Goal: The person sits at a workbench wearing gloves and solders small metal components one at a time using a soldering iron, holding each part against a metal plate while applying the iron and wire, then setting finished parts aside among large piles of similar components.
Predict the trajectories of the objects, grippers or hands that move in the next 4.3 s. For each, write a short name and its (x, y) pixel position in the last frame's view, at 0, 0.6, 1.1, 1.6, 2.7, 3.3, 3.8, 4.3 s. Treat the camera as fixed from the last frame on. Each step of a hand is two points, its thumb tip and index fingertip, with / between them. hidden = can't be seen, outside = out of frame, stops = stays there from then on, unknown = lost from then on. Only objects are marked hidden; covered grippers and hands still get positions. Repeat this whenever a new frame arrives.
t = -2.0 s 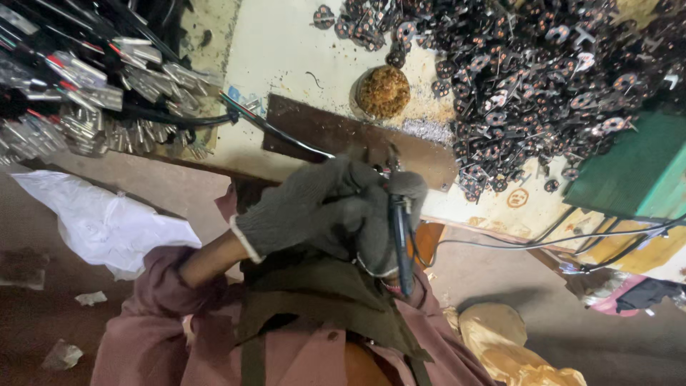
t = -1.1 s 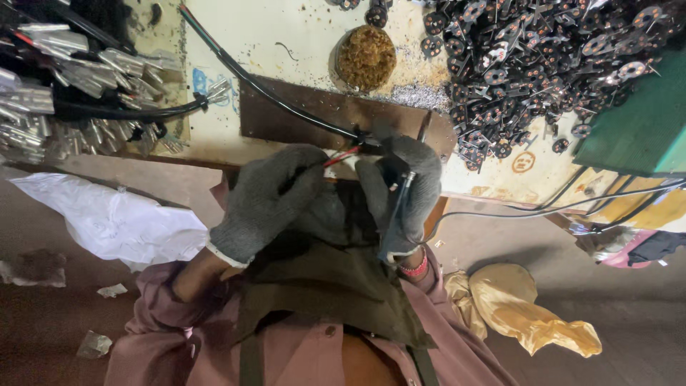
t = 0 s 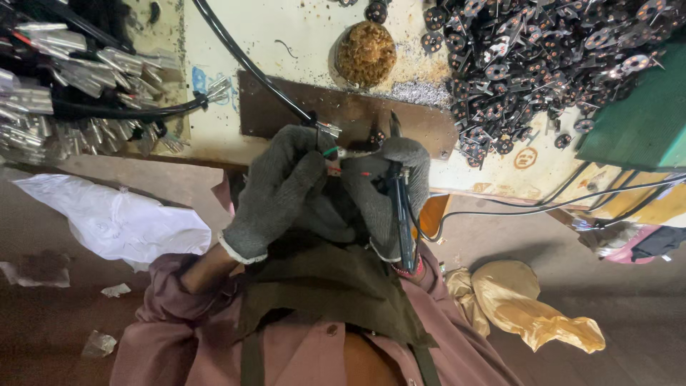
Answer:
soldering iron: (402, 195) (415, 188) (410, 182) (409, 182) (402, 200) (391, 196) stops
black cable with metal terminals: (327, 155) (342, 196) (307, 120) (336, 96) (254, 169) (247, 171) stops
small round black metal component: (376, 138) (376, 138) (376, 138) (381, 133) (355, 128) stops
left hand: (320, 161)/(323, 153) (340, 181)/(341, 168) (301, 114)/(296, 110) (339, 63)/(322, 69) (344, 147)/(342, 135) (348, 147)/(345, 132) (351, 156)/(351, 138) (349, 153)/(346, 138)
right hand: (352, 176)/(381, 156) (368, 168)/(404, 153) (374, 160)/(400, 153) (389, 155)/(407, 139) (386, 182)/(393, 171) (378, 179)/(386, 167) stops

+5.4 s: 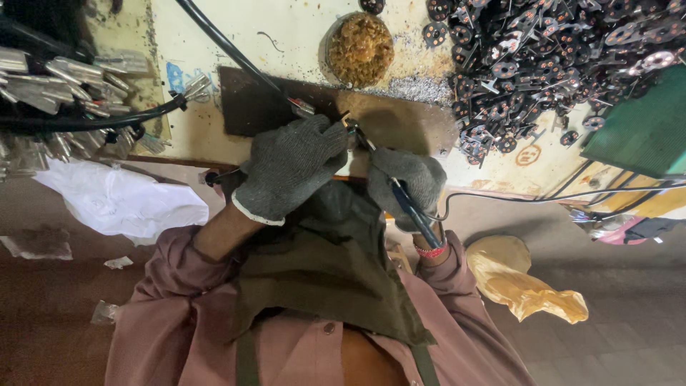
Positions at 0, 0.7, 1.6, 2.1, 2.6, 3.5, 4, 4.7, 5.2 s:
soldering iron: (397, 188) (411, 185) (380, 165) (377, 201) (410, 182) (413, 176) (426, 177) (397, 175) (393, 175)
black cable with metal terminals: (234, 172) (235, 173) (234, 175) (246, 177) (340, 150) (352, 141) (332, 29) (352, 142) (355, 136)
small round black metal component: (350, 125) (350, 127) (353, 126) (356, 127) (345, 122) (356, 121) (327, 8) (358, 128) (361, 129)
left hand: (343, 153)/(341, 139) (342, 148)/(340, 138) (348, 154)/(346, 136) (352, 139)/(340, 136) (341, 165)/(342, 154) (346, 159)/(342, 150) (323, 34)/(313, 37) (339, 150)/(344, 133) (349, 144)/(350, 133)
right hand: (372, 171)/(383, 159) (386, 166)/(397, 150) (375, 138)/(386, 132) (358, 183)/(366, 173) (401, 163)/(407, 148) (371, 153)/(401, 135) (390, 153)/(425, 143) (364, 147)/(383, 134) (365, 154)/(384, 132)

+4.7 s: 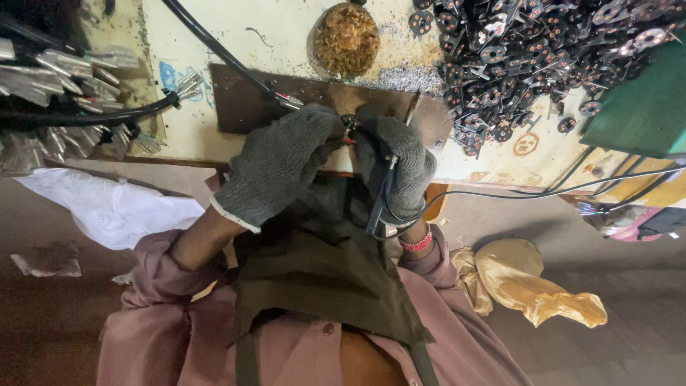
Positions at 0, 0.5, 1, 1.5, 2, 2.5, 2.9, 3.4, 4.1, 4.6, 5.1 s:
soldering iron: (391, 166) (387, 166) (413, 169) (391, 192) (398, 190) (394, 191) (394, 192) (389, 186) (389, 188) (390, 189) (434, 224)
black cable with metal terminals: (345, 135) (347, 129) (231, 172) (232, 169) (234, 173) (232, 175) (236, 172) (236, 173) (236, 171) (231, 176) (214, 170)
small round black metal component: (349, 121) (353, 121) (350, 123) (351, 122) (352, 123) (351, 123) (352, 124) (353, 124) (354, 125) (352, 122) (326, 118)
left hand: (332, 144)/(336, 126) (341, 136)/(342, 126) (344, 134)/(334, 126) (345, 138)/(337, 128) (346, 137)/(342, 125) (346, 135)/(341, 126) (348, 144)/(342, 128) (348, 143)/(342, 129) (350, 140)/(339, 130) (348, 130)/(340, 124) (326, 128)/(321, 123)
right hand: (357, 141)/(375, 126) (358, 147)/(376, 124) (380, 167)/(383, 145) (374, 176)/(380, 161) (380, 179)/(387, 162) (375, 178)/(383, 165) (367, 177)/(377, 163) (362, 167)/(375, 159) (367, 165)/(379, 159) (364, 179)/(376, 166) (403, 171)/(406, 156)

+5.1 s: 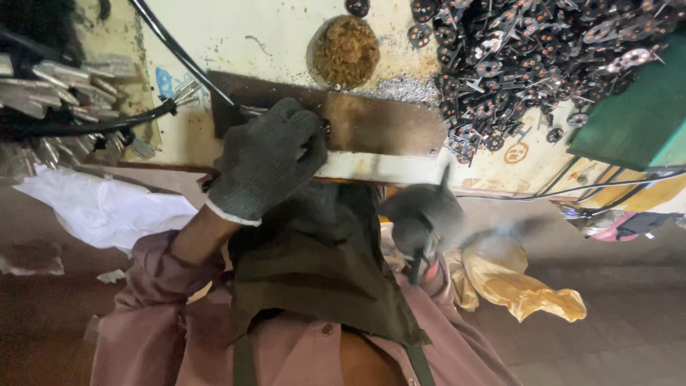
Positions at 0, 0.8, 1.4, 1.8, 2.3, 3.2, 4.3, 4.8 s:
soldering iron: (429, 231) (440, 174) (418, 161) (438, 212) (423, 201) (393, 162) (423, 185) (424, 178)
black cable with metal terminals: (212, 178) (209, 187) (208, 186) (188, 202) (193, 195) hidden (285, 164) hidden
small round black metal component: (325, 127) (327, 126) (327, 126) (327, 130) (325, 128) (327, 125) (333, 141) hidden
small round black metal component: hidden (376, 127) (378, 124) (409, 191) (401, 166) (387, 126) (379, 118) (379, 118)
left hand: (325, 136)/(320, 131) (323, 136)/(311, 133) (322, 136)/(314, 131) (325, 135)/(311, 133) (319, 136)/(306, 137) (320, 134)/(316, 130) (282, 181)/(279, 154) (428, 273)/(473, 240)
right hand: (399, 179)/(402, 163) (404, 134)/(435, 120) (389, 136)/(413, 113) (406, 172)/(416, 139) (383, 174)/(405, 150) (375, 155)/(373, 130) (410, 157)/(401, 164) (405, 168)/(410, 163)

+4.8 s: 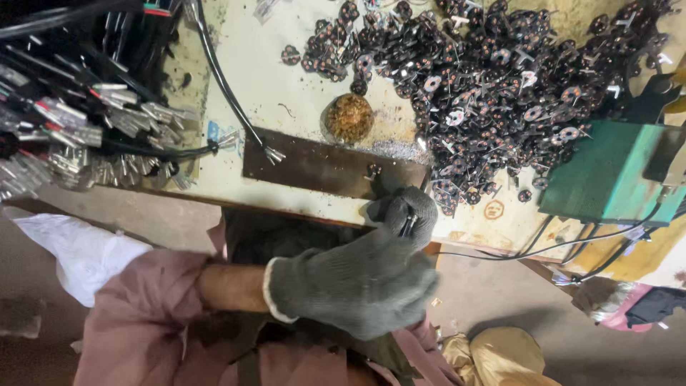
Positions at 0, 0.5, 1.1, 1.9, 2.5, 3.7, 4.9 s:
soldering iron: (412, 220) (401, 220) (421, 224) (402, 228) (395, 224) (372, 237) (393, 209)
black cable with metal terminals: (219, 77) (220, 62) (333, 216) (293, 219) (337, 196) (328, 199) (322, 161)
black cable with metal terminals: (145, 150) (145, 150) (233, 182) (234, 101) (228, 84) stops
left hand: (408, 274)/(441, 241) (233, 108)/(213, 82) (296, 252)/(308, 217) (265, 153)/(254, 150) (325, 208)/(325, 196) (324, 208)/(327, 198) (314, 165)/(307, 163)
right hand: (395, 210)/(400, 207) (391, 196)/(399, 188) (386, 201)/(383, 200) (363, 209)/(362, 203) (348, 211)/(358, 196) (337, 218)/(349, 205) (370, 180)/(387, 172)

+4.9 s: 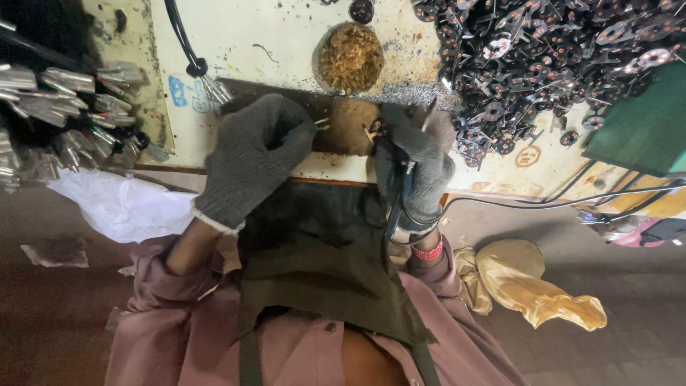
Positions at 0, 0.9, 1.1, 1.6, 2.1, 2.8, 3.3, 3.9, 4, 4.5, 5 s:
soldering iron: (408, 174) (387, 198) (376, 204) (382, 200) (384, 199) (394, 191) (385, 195) (427, 181) (461, 192) (423, 195) (385, 153)
black cable with metal terminals: (318, 124) (223, 174) (222, 173) (224, 168) (224, 166) (224, 163) (224, 161) (224, 160) (224, 160) (229, 161) (232, 159)
small round black metal component: (376, 128) (345, 128) (345, 126) (345, 125) (346, 127) (344, 127) (345, 128) (345, 130) (345, 131) (348, 132) (350, 123)
left hand: (309, 127)/(301, 123) (337, 144)/(330, 134) (338, 144)/(330, 138) (339, 146)/(335, 137) (341, 151)/(336, 134) (339, 150)/(333, 138) (340, 149)/(336, 134) (341, 143)/(331, 142) (339, 143)/(330, 140) (341, 147)/(331, 140) (348, 147)/(336, 132)
right hand: (380, 138)/(401, 130) (363, 188)/(367, 176) (357, 185)/(363, 176) (360, 179)/(369, 173) (364, 180)/(372, 173) (367, 171)/(378, 162) (370, 177)/(380, 172) (407, 161)/(402, 168) (444, 157)/(428, 169) (412, 176)/(412, 161) (368, 126)/(394, 102)

